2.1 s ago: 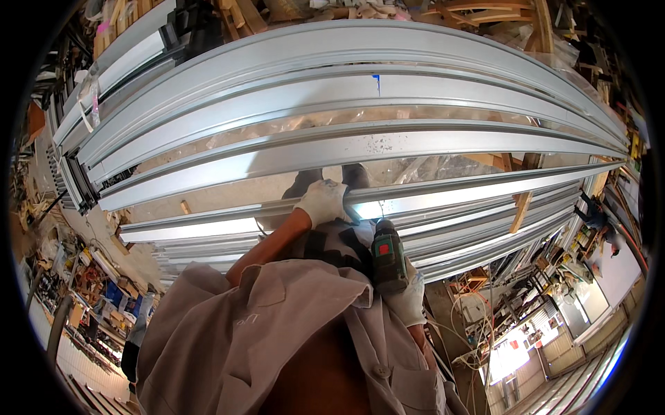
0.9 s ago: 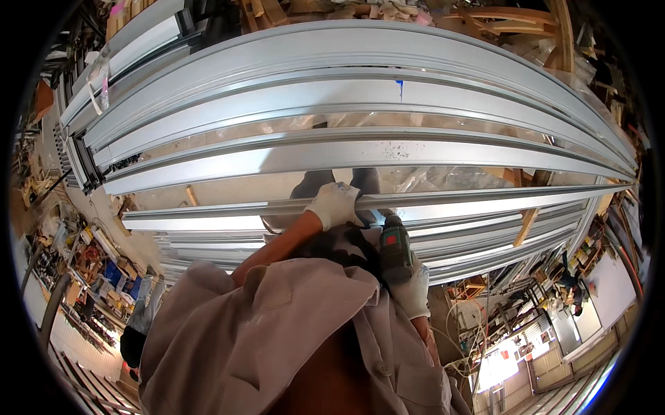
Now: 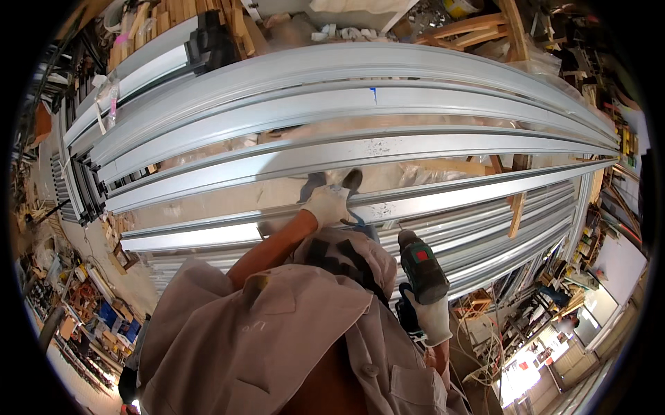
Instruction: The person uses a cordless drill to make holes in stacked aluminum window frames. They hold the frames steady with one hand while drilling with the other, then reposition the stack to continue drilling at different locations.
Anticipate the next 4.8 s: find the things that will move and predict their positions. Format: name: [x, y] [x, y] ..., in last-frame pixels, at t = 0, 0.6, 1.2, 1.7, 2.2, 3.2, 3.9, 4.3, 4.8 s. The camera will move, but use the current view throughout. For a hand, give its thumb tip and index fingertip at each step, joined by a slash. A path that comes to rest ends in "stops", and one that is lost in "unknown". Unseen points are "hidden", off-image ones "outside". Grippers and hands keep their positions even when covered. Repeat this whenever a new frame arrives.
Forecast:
green and black cordless drill: [422, 268] [413, 282] [394, 283] [370, 291] [351, 278] [314, 250] [263, 260] [236, 277] [175, 269]
long silver aluminum profile: [395, 204] [386, 176] [377, 174] [296, 175] [296, 175] [296, 175] [238, 212] [224, 225] [208, 233]
left hand: [354, 222]/[344, 197] [376, 208]/[368, 174] [381, 229]/[380, 204] [302, 250]/[302, 238] [222, 260]/[224, 265] [193, 261]/[198, 263] [130, 226]/[146, 218] [126, 225]/[143, 217] [117, 204]/[133, 193]
right hand: [400, 294]/[410, 276] [397, 300]/[410, 288] [386, 296]/[389, 293] [358, 298]/[363, 296] [353, 270]/[358, 270] [310, 265]/[311, 266] [261, 275]/[268, 272] [235, 294]/[240, 283] [176, 289]/[174, 274]

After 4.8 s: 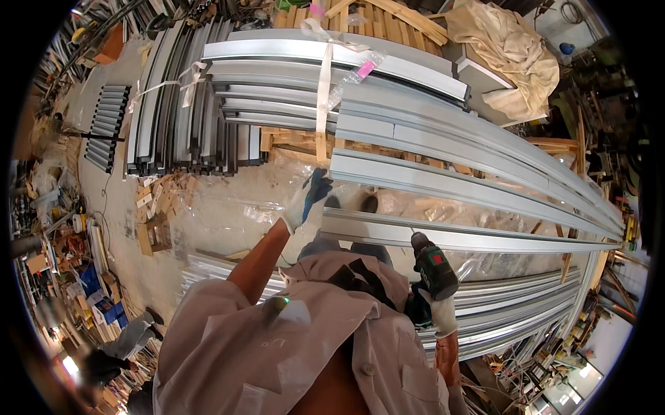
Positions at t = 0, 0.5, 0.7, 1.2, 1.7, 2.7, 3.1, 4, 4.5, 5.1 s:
green and black cordless drill: [434, 268] [423, 221] [422, 211] [416, 209] [416, 209] [421, 202] [420, 201] stops
long silver aluminum profile: [470, 193] [460, 198] [458, 204] [452, 210] [453, 210] [459, 223] stops
left hand: [313, 173]/[325, 173] [328, 159]/[333, 155] [337, 157]/[344, 155] [339, 158]/[348, 158] [339, 160]/[350, 160] [343, 165]/[346, 164] stops
right hand: [416, 293]/[422, 274] [412, 248]/[416, 233] [415, 235]/[416, 223] [408, 228]/[411, 217] [410, 226]/[411, 222] [418, 218]/[414, 206] [414, 213]/[415, 206] [413, 219]/[418, 201] [412, 222]/[418, 201] [414, 215]/[413, 203]

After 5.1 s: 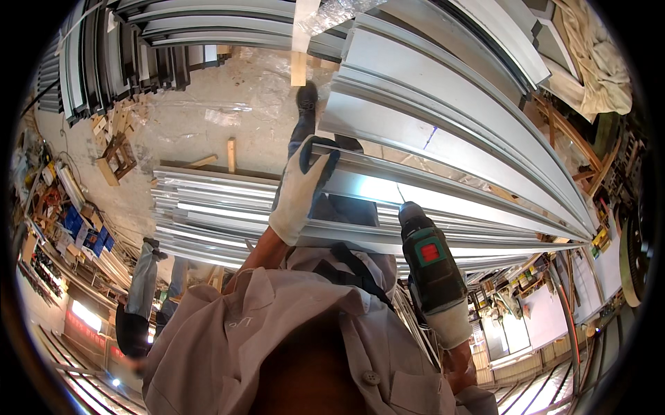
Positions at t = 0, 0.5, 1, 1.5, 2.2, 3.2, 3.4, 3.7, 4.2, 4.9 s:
green and black cordless drill: [430, 258] [430, 259] [432, 257] [432, 256] [432, 256] [432, 255] [432, 255] [432, 254] [432, 253] [424, 232]
right hand: [408, 284]/[414, 258] [412, 286]/[413, 265] [409, 287]/[413, 261] [410, 286]/[412, 262] [411, 287]/[412, 261] [412, 282]/[417, 261] [411, 284]/[413, 260] [414, 281]/[421, 266] [413, 283]/[420, 267] [410, 261]/[412, 239]

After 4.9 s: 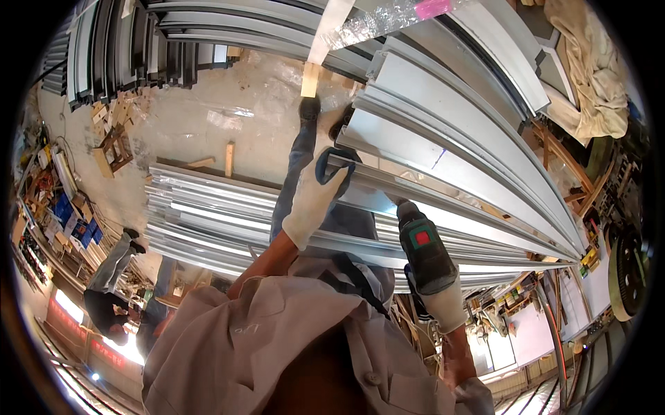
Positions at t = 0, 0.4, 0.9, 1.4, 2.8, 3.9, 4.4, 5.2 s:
green and black cordless drill: [425, 248] [429, 266] [421, 275] [421, 272] [417, 271] [412, 275] [409, 275] [403, 283]
long silver aluminum profile: [464, 216] [470, 228] [462, 222] [462, 223] [462, 223] [459, 219] [460, 219] [453, 215]
left hand: [347, 167]/[344, 157] [348, 159]/[346, 152] [339, 154]/[336, 148] [343, 155]/[342, 154] [341, 152]/[341, 151] [339, 163]/[338, 150] [335, 165]/[336, 149] [333, 174]/[325, 157]
right hand: [410, 275]/[413, 253] [411, 294]/[414, 279] [401, 300]/[412, 278] [407, 294]/[409, 283] [405, 295]/[407, 282] [398, 300]/[413, 274] [396, 300]/[411, 276] [392, 301]/[407, 272]

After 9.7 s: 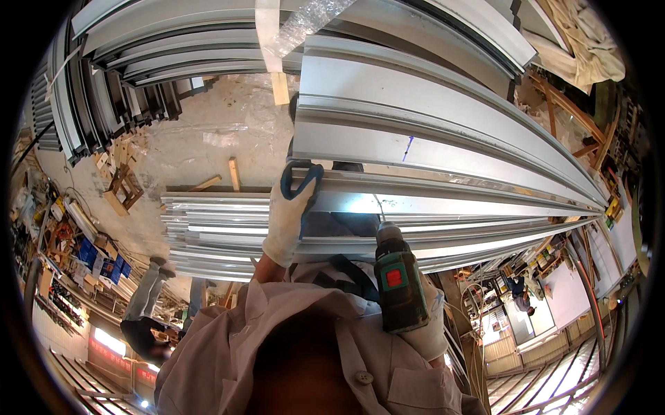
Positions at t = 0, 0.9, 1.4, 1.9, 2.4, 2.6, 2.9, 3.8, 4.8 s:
green and black cordless drill: [398, 281] [398, 280] [402, 252] [401, 256] [425, 294] [414, 295] [397, 294] [383, 289] [382, 299]
long silver aluminum profile: [445, 248] [445, 248] [445, 248] [445, 248] [445, 248] [445, 248] [446, 257] [431, 262] [434, 249]
long silver aluminum profile: [443, 199] [443, 199] [454, 191] [472, 189] [476, 179] [461, 175] stops
left hand: [309, 183]/[309, 167] [312, 185]/[307, 169] [317, 175]/[310, 164] [325, 170]/[318, 155] [280, 155]/[288, 143] [271, 189]/[280, 177] [291, 207]/[298, 194] [278, 220]/[307, 209] [304, 218]/[296, 205]
right hand: [382, 303]/[399, 263] [384, 301]/[401, 267] [384, 278]/[394, 260] [394, 283]/[406, 261] [408, 318]/[413, 301] [403, 317]/[409, 299] [386, 314]/[394, 296] [370, 311]/[385, 290] [371, 317]/[381, 297]

